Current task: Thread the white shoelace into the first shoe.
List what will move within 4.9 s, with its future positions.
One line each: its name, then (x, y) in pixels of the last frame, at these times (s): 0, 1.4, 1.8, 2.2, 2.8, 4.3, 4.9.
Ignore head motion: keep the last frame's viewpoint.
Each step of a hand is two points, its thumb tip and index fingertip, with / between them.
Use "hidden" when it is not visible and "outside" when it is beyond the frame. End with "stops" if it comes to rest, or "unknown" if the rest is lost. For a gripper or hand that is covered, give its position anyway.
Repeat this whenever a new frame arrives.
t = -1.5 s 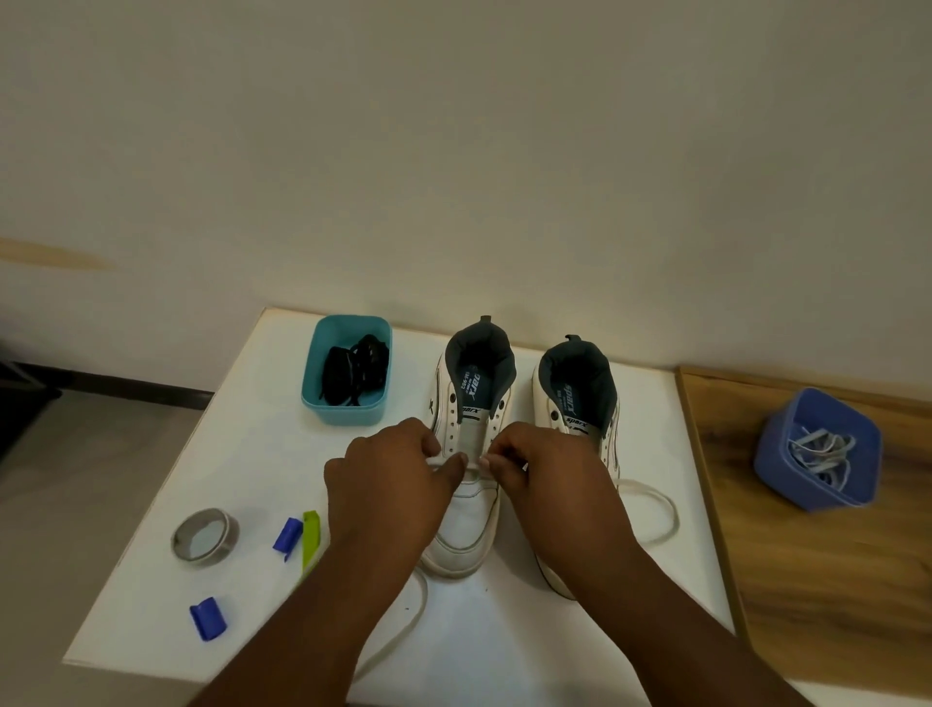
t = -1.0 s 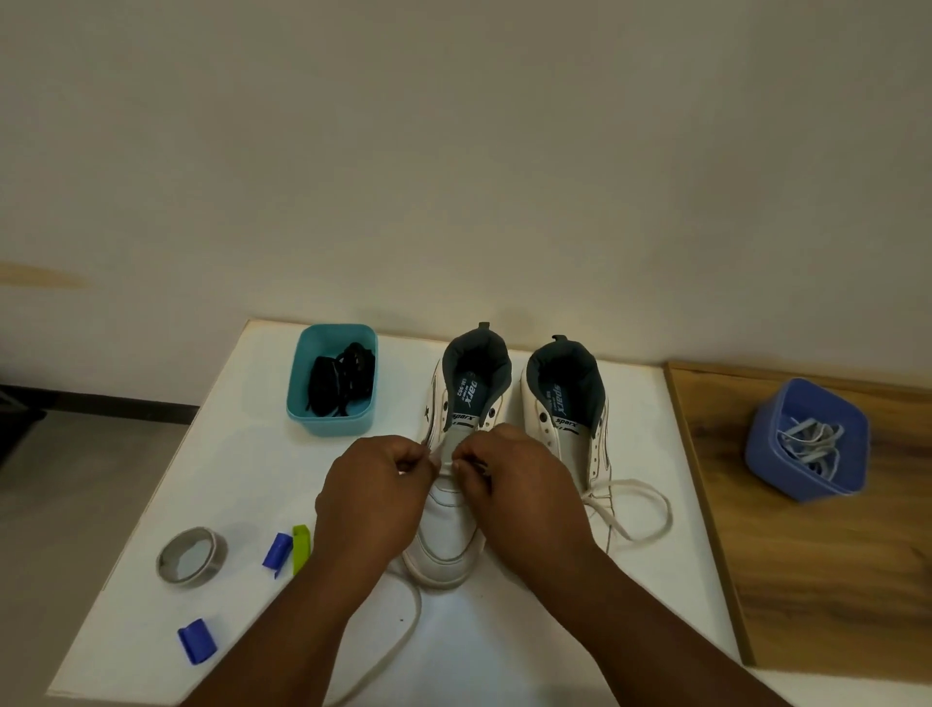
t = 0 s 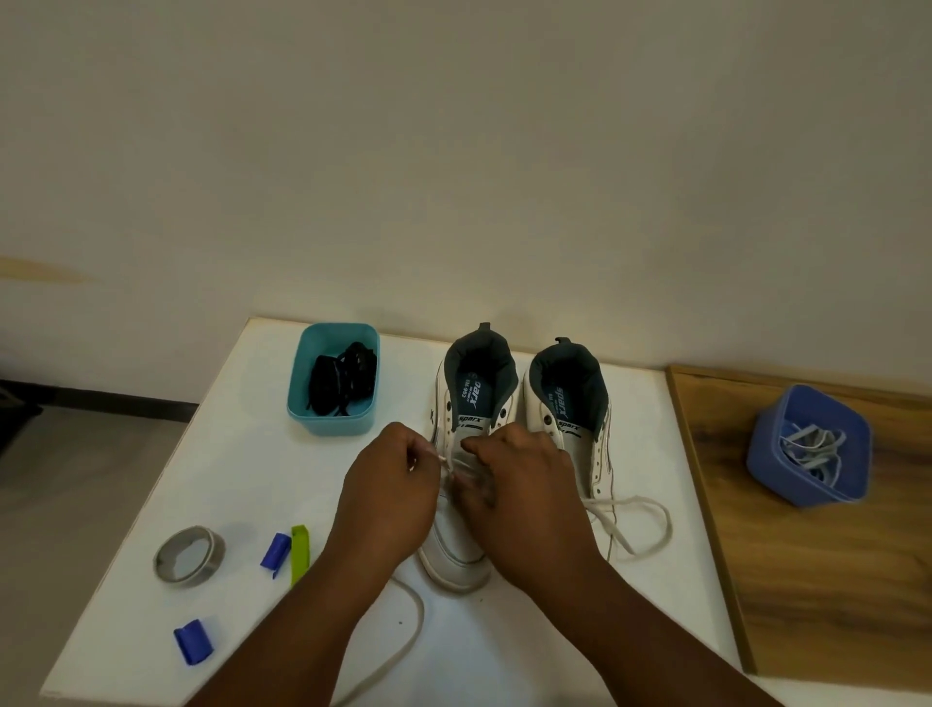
white shoelace: (444, 466) (426, 446) (440, 472) (422, 447) (452, 476) (459, 467) (455, 469)
left hand: (422, 439)/(428, 450) (299, 377)/(333, 373) (461, 468)/(430, 479) (304, 380)/(320, 387) (429, 446)/(420, 446) (428, 466)/(431, 430) (426, 448)/(426, 453)
right hand: (453, 471)/(461, 452) (435, 487)/(459, 451) (440, 481)/(465, 465) (439, 488)/(464, 453) (437, 487)/(464, 456) (467, 485)/(473, 449) (450, 503)/(477, 448)

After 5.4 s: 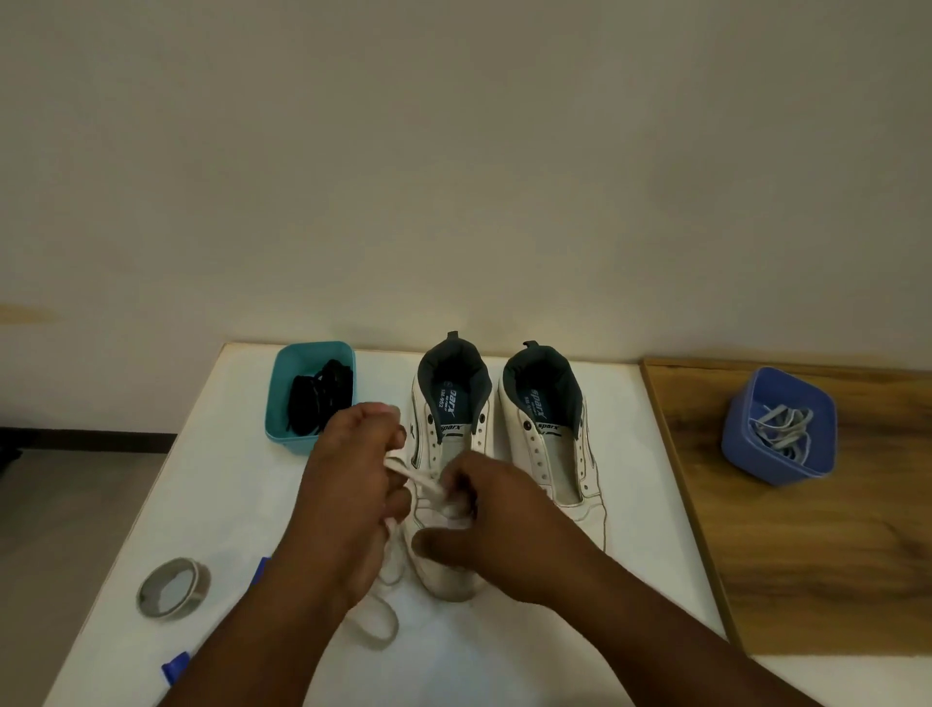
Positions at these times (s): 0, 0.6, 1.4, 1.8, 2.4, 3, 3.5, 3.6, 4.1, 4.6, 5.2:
white shoelace: (419, 478) (436, 467) (426, 520) (450, 471) (460, 473) (462, 480) (474, 479) (481, 472) (481, 486) (501, 465) (517, 454)
left hand: (389, 414)/(393, 415) (336, 415)/(333, 408) (431, 432)/(442, 465) (405, 460)/(440, 473) (457, 463)/(465, 454) (444, 464)/(444, 458) (458, 470)/(465, 466) (456, 463)/(465, 463) (468, 458)/(471, 460) (496, 499)/(469, 465) (498, 494)/(467, 458)
right hand: (411, 539)/(437, 494) (533, 403)/(522, 409) (443, 522)/(402, 510) (476, 433)/(480, 382) (452, 469)/(451, 473) (481, 467)/(461, 451) (489, 466)/(468, 461) (484, 458)/(479, 450) (487, 469)/(486, 476) (607, 375)/(591, 378) (637, 371)/(624, 378)

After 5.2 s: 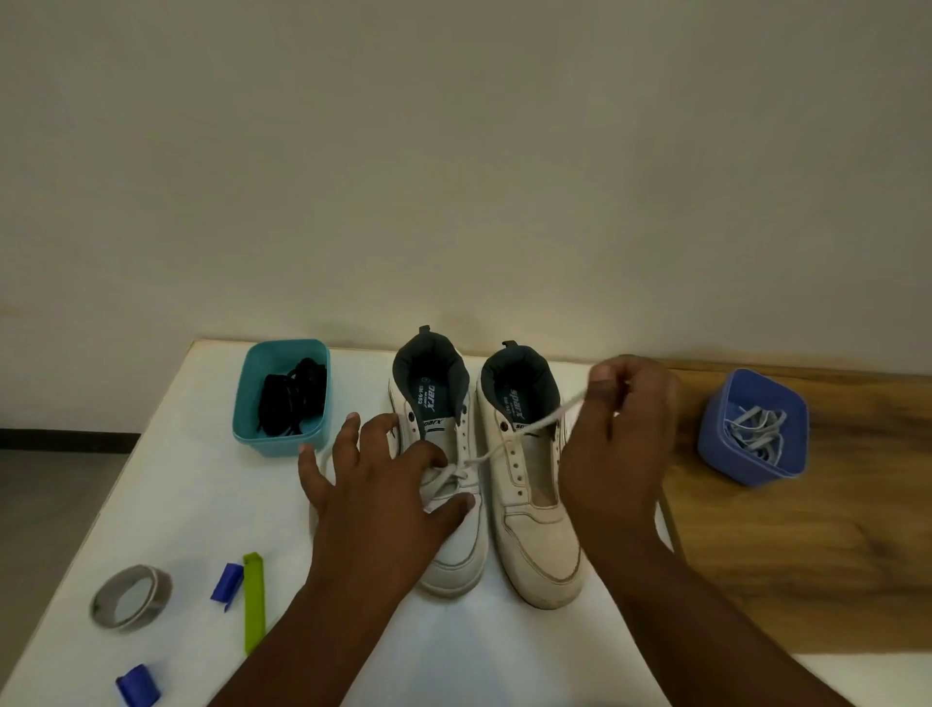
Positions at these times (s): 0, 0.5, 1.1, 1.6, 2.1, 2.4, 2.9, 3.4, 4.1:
white shoelace: (488, 455) (464, 468) (456, 465) (487, 450) (466, 459) (463, 463) (465, 464) (462, 463) (453, 473)
right hand: (608, 370)/(596, 378) (482, 457)/(481, 444) (480, 467)/(471, 441) (657, 370)/(649, 372) (498, 445)/(488, 447) (472, 492)/(467, 459) (473, 450)/(472, 455) (491, 423)/(500, 426) (470, 475)/(469, 459)

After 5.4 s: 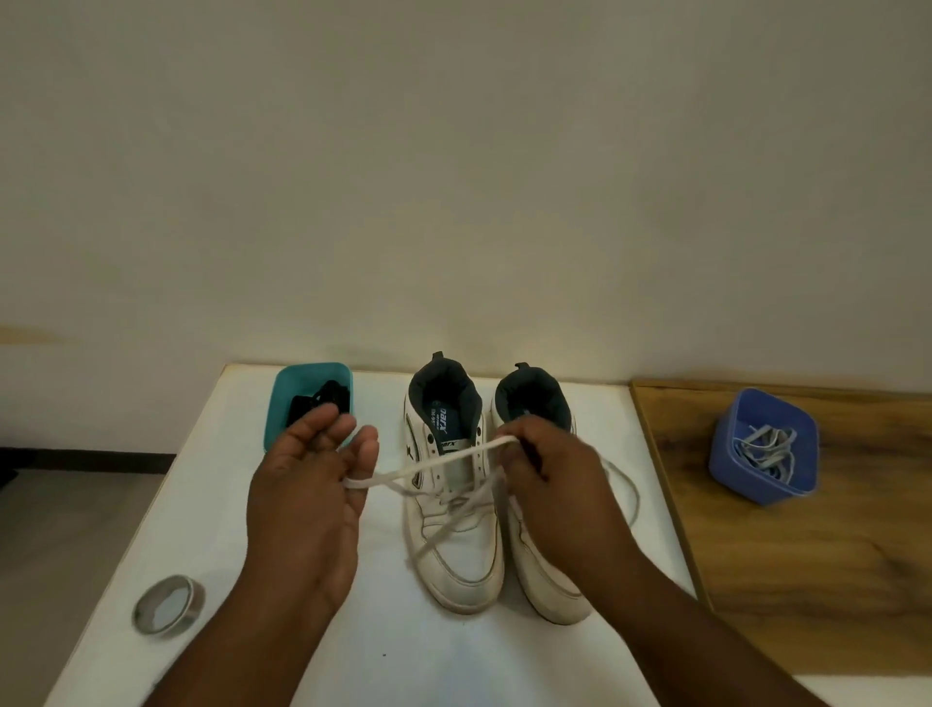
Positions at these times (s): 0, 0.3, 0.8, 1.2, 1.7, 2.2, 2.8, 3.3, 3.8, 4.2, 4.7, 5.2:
white shoelace: (444, 459) (447, 470) (465, 488) (444, 485) (455, 478) (459, 492) (479, 494) (492, 479) (475, 489) (504, 464) (493, 470) (479, 483)
left hand: (346, 440)/(342, 404) (366, 497)/(388, 452) (386, 440)/(417, 445) (422, 487)/(442, 486) (451, 470)/(458, 468) (445, 479)/(440, 472) (466, 483)/(463, 476) (489, 492)/(468, 465) (491, 506)/(457, 472) stops
right hand: (503, 439)/(490, 453) (516, 421)/(506, 407) (420, 573)/(386, 559) (457, 460)/(450, 438) (466, 455)/(459, 475) (478, 467)/(485, 483) (496, 471)/(489, 477) (559, 423)/(542, 437) (497, 485)/(497, 480) (631, 381)/(628, 371) (551, 414)/(545, 417) (491, 489)/(490, 484)

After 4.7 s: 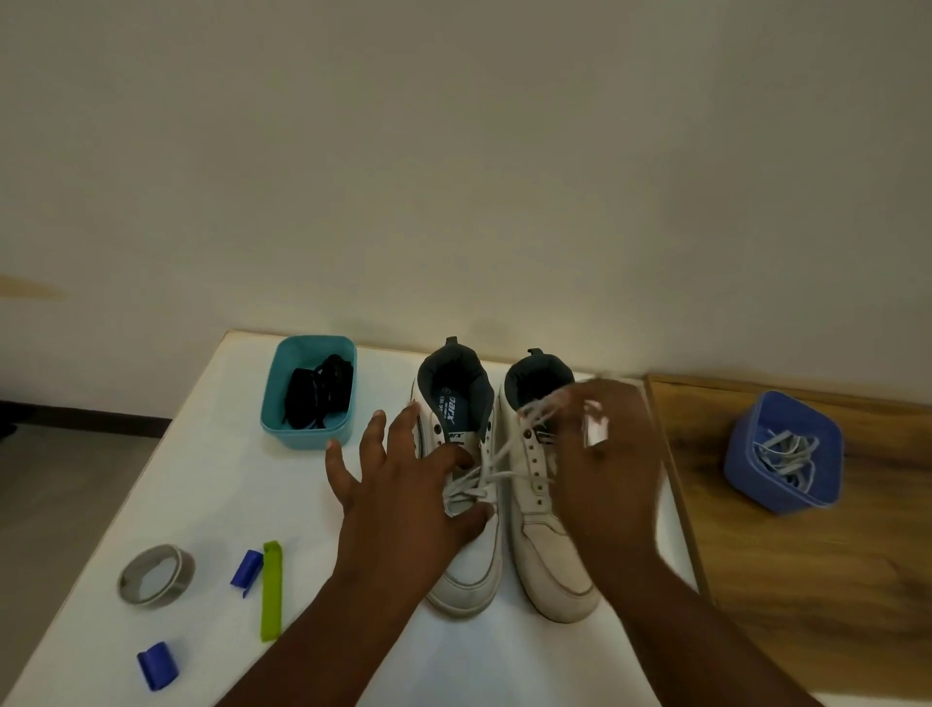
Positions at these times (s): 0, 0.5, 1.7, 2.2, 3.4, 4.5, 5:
white shoelace: (498, 458) (482, 469) (523, 448) (489, 451) (498, 450) (452, 478) (455, 484)
left hand: (495, 496)/(465, 448) (492, 497)/(459, 450) (492, 469)/(459, 432) (488, 445)/(517, 445) (484, 431)/(470, 432) (441, 440)/(442, 478) (410, 447)/(415, 445)
right hand: (564, 402)/(557, 405) (493, 476)/(492, 470) (603, 377)/(589, 381) (508, 436)/(483, 431) (516, 404)/(471, 455) (452, 471)/(441, 480) (470, 462)/(472, 459)

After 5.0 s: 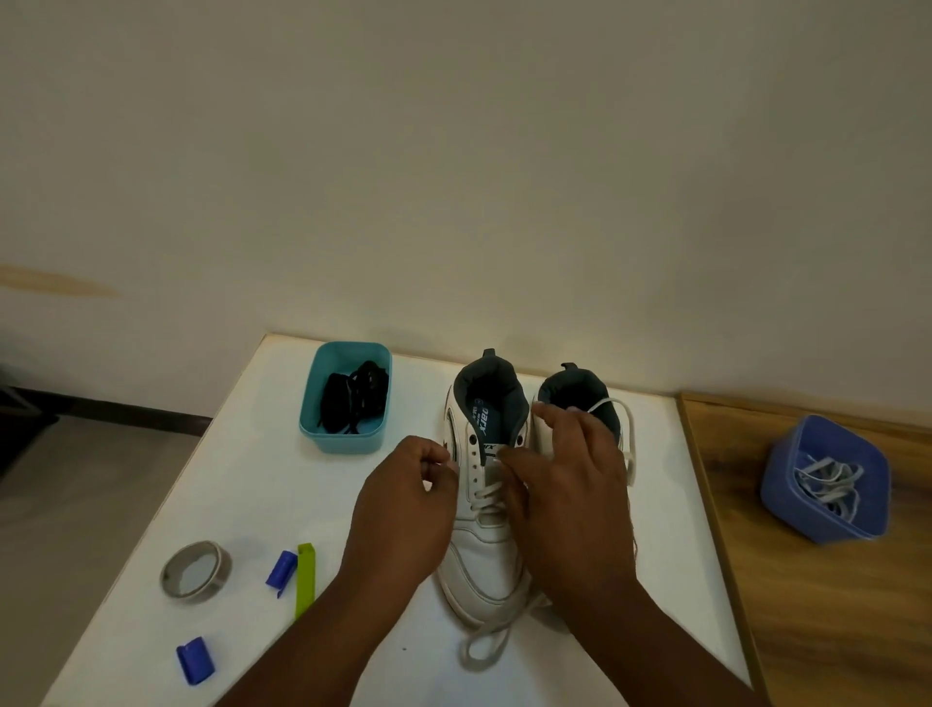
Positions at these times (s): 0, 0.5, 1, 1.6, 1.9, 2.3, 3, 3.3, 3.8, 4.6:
white shoelace: (489, 496) (479, 494) (479, 491) (474, 476) (481, 487) (440, 474) (459, 476) (469, 484) (484, 487) (470, 484)
left hand: (446, 456)/(450, 455) (460, 479)/(467, 473) (472, 481)/(476, 479) (421, 451)/(435, 454) (471, 442)/(453, 459) (322, 389)/(347, 402) (419, 398)/(415, 438) (465, 465)/(445, 503) (475, 463)/(440, 478) (419, 439)/(437, 459)
right hand: (505, 474)/(507, 471) (489, 481)/(481, 485) (488, 480)/(478, 488) (471, 494)/(481, 468) (468, 494)/(483, 472) (455, 512)/(482, 470) (458, 514)/(485, 470) (480, 487)/(483, 473) (512, 466)/(495, 476) (481, 482)/(489, 470)

